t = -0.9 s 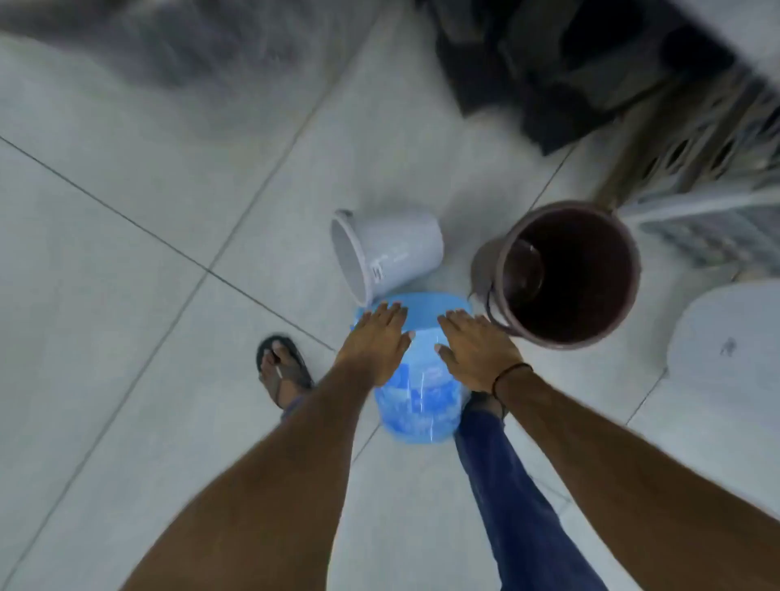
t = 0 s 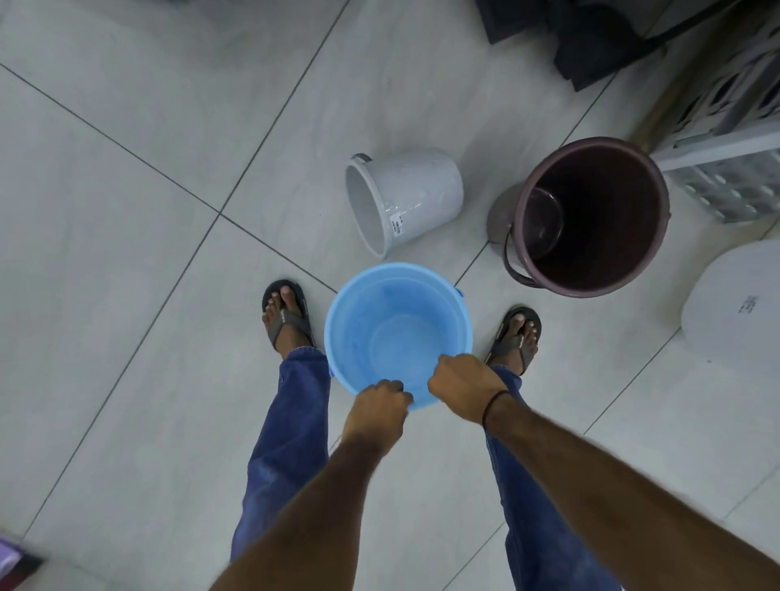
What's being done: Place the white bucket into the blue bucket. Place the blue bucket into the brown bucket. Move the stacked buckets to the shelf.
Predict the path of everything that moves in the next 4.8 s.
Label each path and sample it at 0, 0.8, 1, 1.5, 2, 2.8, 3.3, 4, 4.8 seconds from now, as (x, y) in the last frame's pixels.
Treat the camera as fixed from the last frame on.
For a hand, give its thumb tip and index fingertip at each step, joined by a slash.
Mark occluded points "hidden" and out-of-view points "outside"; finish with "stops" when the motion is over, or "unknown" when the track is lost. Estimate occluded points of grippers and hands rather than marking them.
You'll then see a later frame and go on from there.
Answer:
blue plastic bucket: (399, 334) (407, 372) (420, 384) (420, 384) (420, 384) (420, 384) (420, 384) (420, 384) (413, 359)
small white bucket: (403, 200) (403, 200) (403, 200) (389, 206) (352, 178) (387, 197) (387, 196) (414, 410) (406, 397)
left hand: (394, 415)/(401, 411) (404, 413)/(407, 409) (392, 346)/(400, 353) (388, 254)/(387, 247) (371, 247)/(378, 239) (366, 251)/(375, 220) (351, 263)/(350, 256) (390, 519)/(393, 500) (358, 423)/(352, 419)
right hand: (457, 386)/(451, 393) (466, 393)/(458, 399) (458, 320)/(452, 331) (381, 224)/(381, 227) (408, 192)/(407, 204) (431, 242)/(414, 223) (453, 244)/(445, 256) (525, 447)/(514, 451) (457, 379)/(471, 362)

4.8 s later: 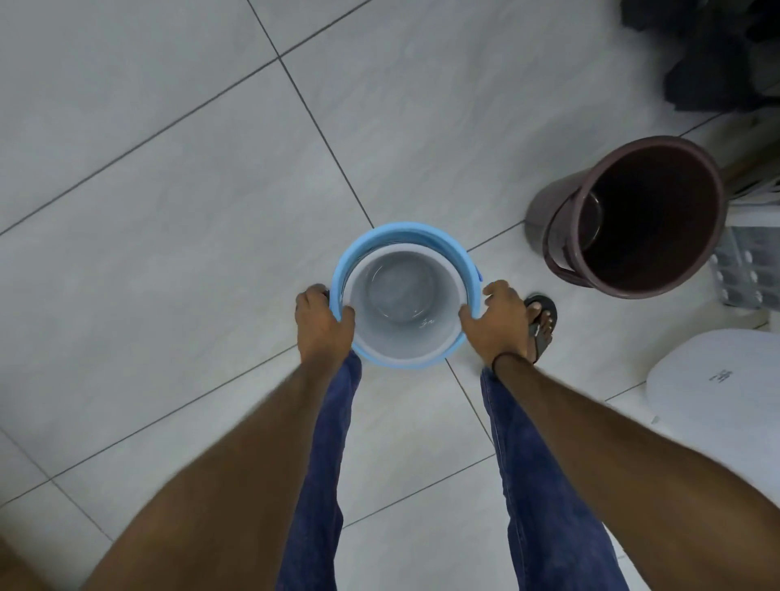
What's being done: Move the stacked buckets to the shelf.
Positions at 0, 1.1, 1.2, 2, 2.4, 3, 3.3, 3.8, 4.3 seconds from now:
blue plastic bucket: (406, 295) (574, 172) (651, 160) (581, 238) (585, 242) outside hidden hidden hidden
small white bucket: (405, 303) (729, 183) outside (661, 240) (672, 240) hidden hidden hidden hidden
dark brown bucket: (631, 218) (631, 218) (631, 218) (604, 253) (587, 275) outside hidden hidden hidden
left hand: (346, 307)/(340, 303) (658, 89)/(624, 36) outside/(776, 8) (631, 213)/(599, 186) (642, 209)/(593, 198) unknown
right hand: (463, 308)/(481, 299) outside outside (703, 268)/(697, 285) (697, 271)/(692, 284) unknown

